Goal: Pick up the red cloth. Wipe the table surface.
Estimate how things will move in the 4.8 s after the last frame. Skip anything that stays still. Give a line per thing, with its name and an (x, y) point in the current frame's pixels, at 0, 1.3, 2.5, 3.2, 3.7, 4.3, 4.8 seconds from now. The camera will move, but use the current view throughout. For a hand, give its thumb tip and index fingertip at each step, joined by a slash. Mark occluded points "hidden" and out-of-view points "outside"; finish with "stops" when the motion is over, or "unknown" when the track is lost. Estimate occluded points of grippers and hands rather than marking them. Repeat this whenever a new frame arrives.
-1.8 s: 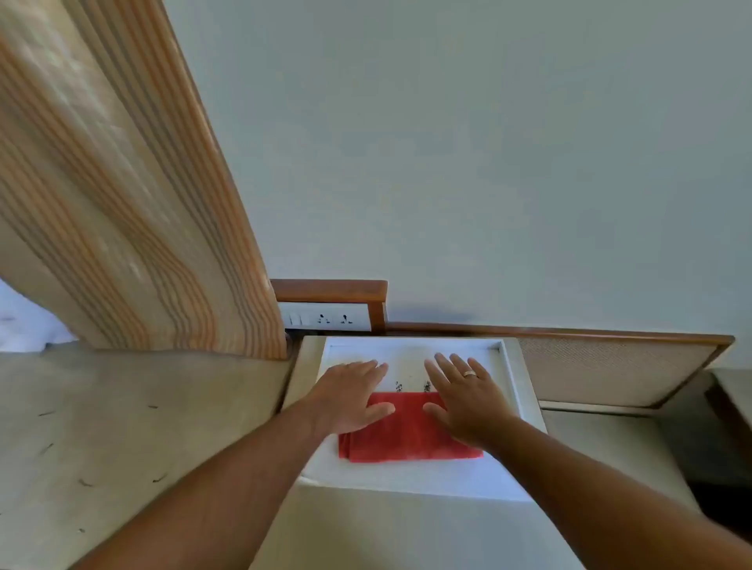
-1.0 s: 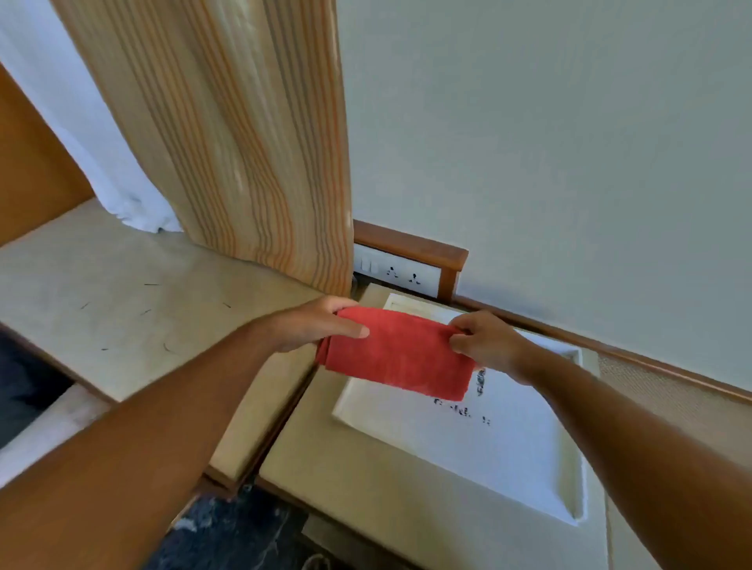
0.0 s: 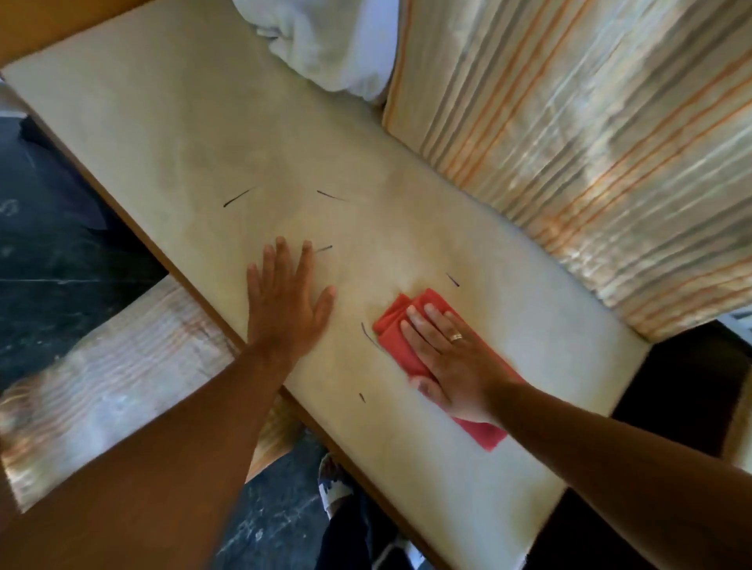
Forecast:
red cloth: (444, 367) (487, 326) (433, 457) (441, 331) (389, 339) (399, 372) (377, 338)
left hand: (329, 289)/(305, 245) (331, 288)/(305, 249) (327, 294)/(305, 251) (322, 289)/(304, 251) (277, 238)/(253, 196) (278, 238)/(260, 205) (277, 238)/(259, 206)
right hand: (411, 380)/(406, 326) (472, 310)/(455, 288) (406, 441)/(408, 394) (416, 304)/(425, 273) (356, 335)/(345, 305) (374, 375)/(354, 351) (364, 325)/(345, 302)

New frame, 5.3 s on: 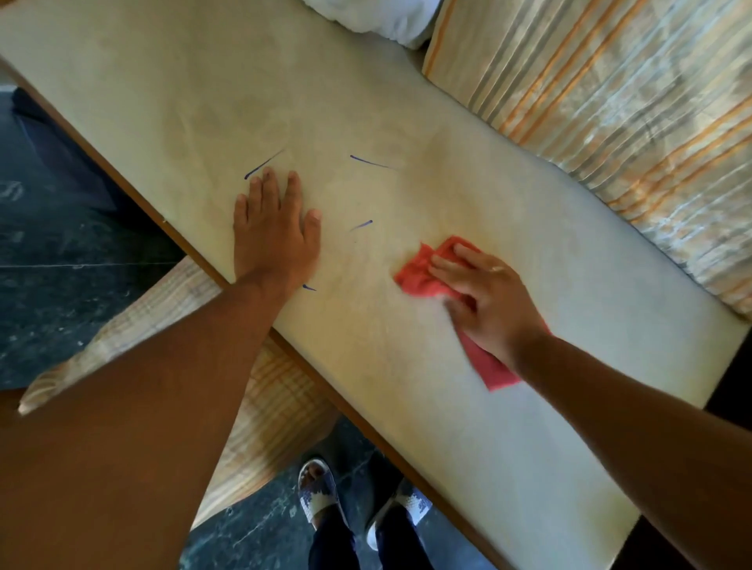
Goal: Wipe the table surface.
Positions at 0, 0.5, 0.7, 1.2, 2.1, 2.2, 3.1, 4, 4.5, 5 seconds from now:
red cloth: (470, 308) (552, 265) (452, 228) (364, 277) (342, 217) (368, 219) (386, 198) (311, 300) (318, 345) (276, 211)
left hand: (309, 212)/(288, 173) (310, 210)/(286, 171) (300, 207)/(280, 164) (221, 136)/(199, 89) (223, 139)/(208, 100) (223, 138)/(209, 99) (221, 136)/(208, 97) (221, 137)/(207, 98) (222, 134)/(208, 97) (209, 134)/(209, 99)
right hand: (446, 296)/(433, 266) (516, 241)/(526, 202) (420, 202)/(427, 167) (345, 258)/(332, 233) (326, 204)/(319, 175) (361, 208)/(344, 175) (368, 168)/(374, 143) (287, 287)/(270, 268) (294, 330)/(279, 308) (255, 207)/(239, 183)

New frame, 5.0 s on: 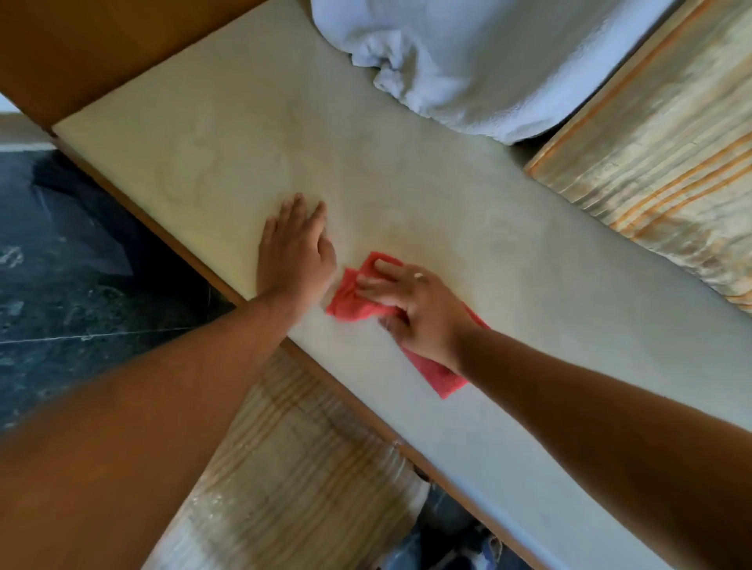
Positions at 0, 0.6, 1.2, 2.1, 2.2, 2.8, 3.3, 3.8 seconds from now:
red cloth: (408, 321) (433, 303) (415, 343) (489, 360) (526, 441) (572, 474) (494, 486) (221, 474)
left hand: (322, 239)/(318, 201) (318, 233)/(317, 201) (317, 233)/(316, 206) (322, 235)/(319, 206) (321, 236)/(320, 206) (481, 316)/(462, 270) (477, 448)/(448, 414) (169, 485)/(168, 468)
right hand: (386, 318)/(365, 292) (412, 289)/(400, 264) (381, 344)/(361, 330) (448, 353)/(440, 302) (486, 455)/(461, 400) (531, 467)/(508, 407) (532, 495)/(546, 467) (252, 447)/(258, 434)

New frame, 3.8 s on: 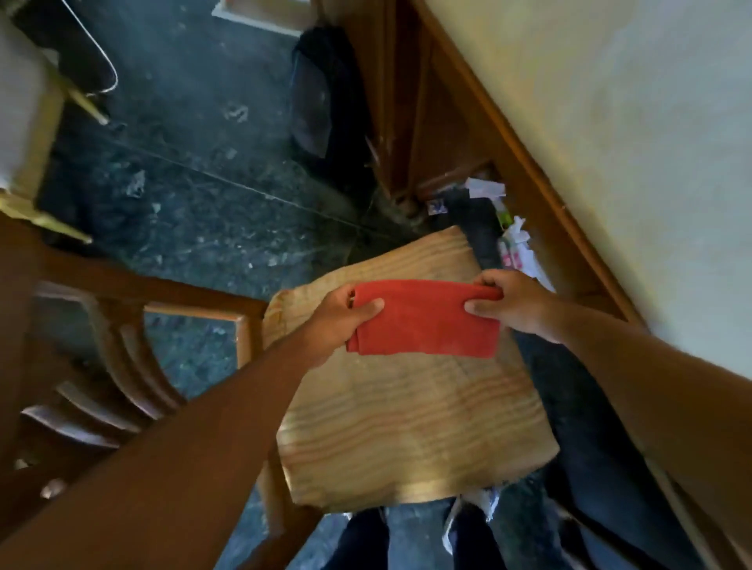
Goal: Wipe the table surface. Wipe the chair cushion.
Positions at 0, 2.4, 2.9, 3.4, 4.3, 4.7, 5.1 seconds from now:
red cloth: (424, 317) hidden hidden (442, 320) (452, 306) (446, 376) (476, 357)
left hand: (384, 302)/(377, 292) (334, 310)/(329, 282) (329, 299)/(328, 276) (369, 305)/(355, 279) (400, 291)/(387, 260) (393, 290)/(390, 263) (410, 286)/(399, 258)

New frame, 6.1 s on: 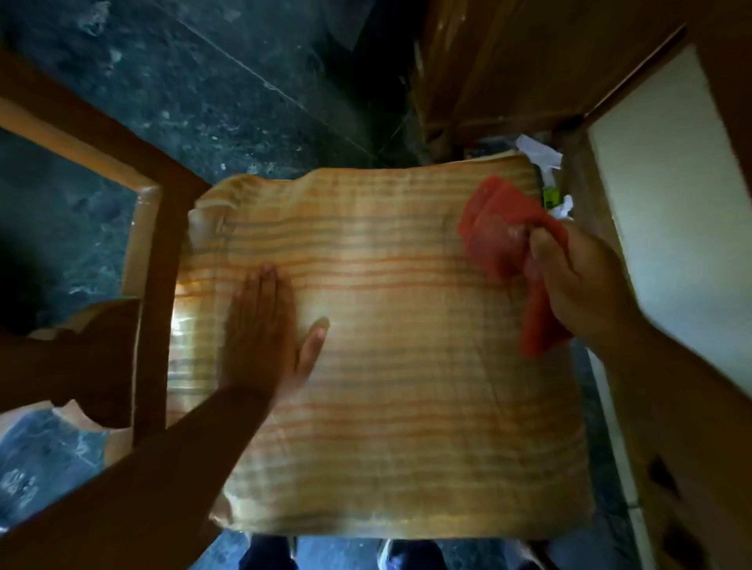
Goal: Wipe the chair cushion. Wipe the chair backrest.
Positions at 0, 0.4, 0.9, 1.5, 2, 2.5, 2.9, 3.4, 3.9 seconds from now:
red cloth: (517, 253) (401, 385) (388, 196) (433, 208) (355, 510) outside hidden hidden hidden
left hand: (318, 322)/(277, 280) (310, 324)/(282, 273) (313, 354)/(255, 313) (299, 228)/(274, 181) (307, 210)/(300, 174) outside unknown
right hand: (534, 227)/(519, 237) (372, 419)/(360, 392) (369, 170)/(378, 167) (424, 182)/(419, 181) (315, 548)/(312, 542) outside unknown

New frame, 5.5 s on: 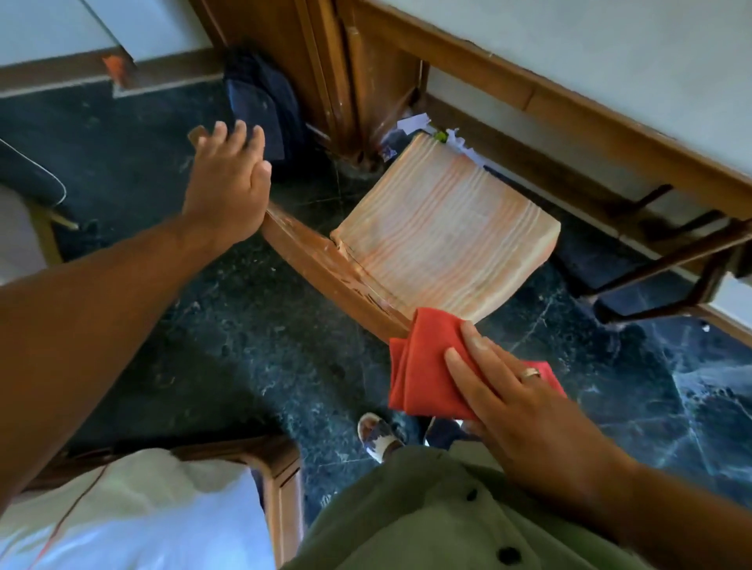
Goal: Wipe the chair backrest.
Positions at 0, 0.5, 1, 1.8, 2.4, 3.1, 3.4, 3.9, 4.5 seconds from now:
red cloth: (456, 370) (360, 294) (303, 232) (200, 132) (186, 121) (207, 135) (207, 151) (216, 166) (314, 285)
left hand: (261, 160)/(251, 134) (260, 161)/(252, 134) (259, 156)/(251, 125) (261, 223)/(217, 171) (260, 212)/(222, 164) (259, 222)/(222, 175) (257, 221)/(217, 174) (216, 230)/(210, 193) (240, 94)/(242, 76)
right hand: (456, 416)/(446, 346) (365, 300)/(338, 273) (313, 243)/(301, 207) (205, 130)/(207, 112) (190, 120)/(193, 97) (211, 141)/(202, 125) (219, 161)/(204, 139) (221, 173)/(193, 148) (305, 282)/(282, 247)

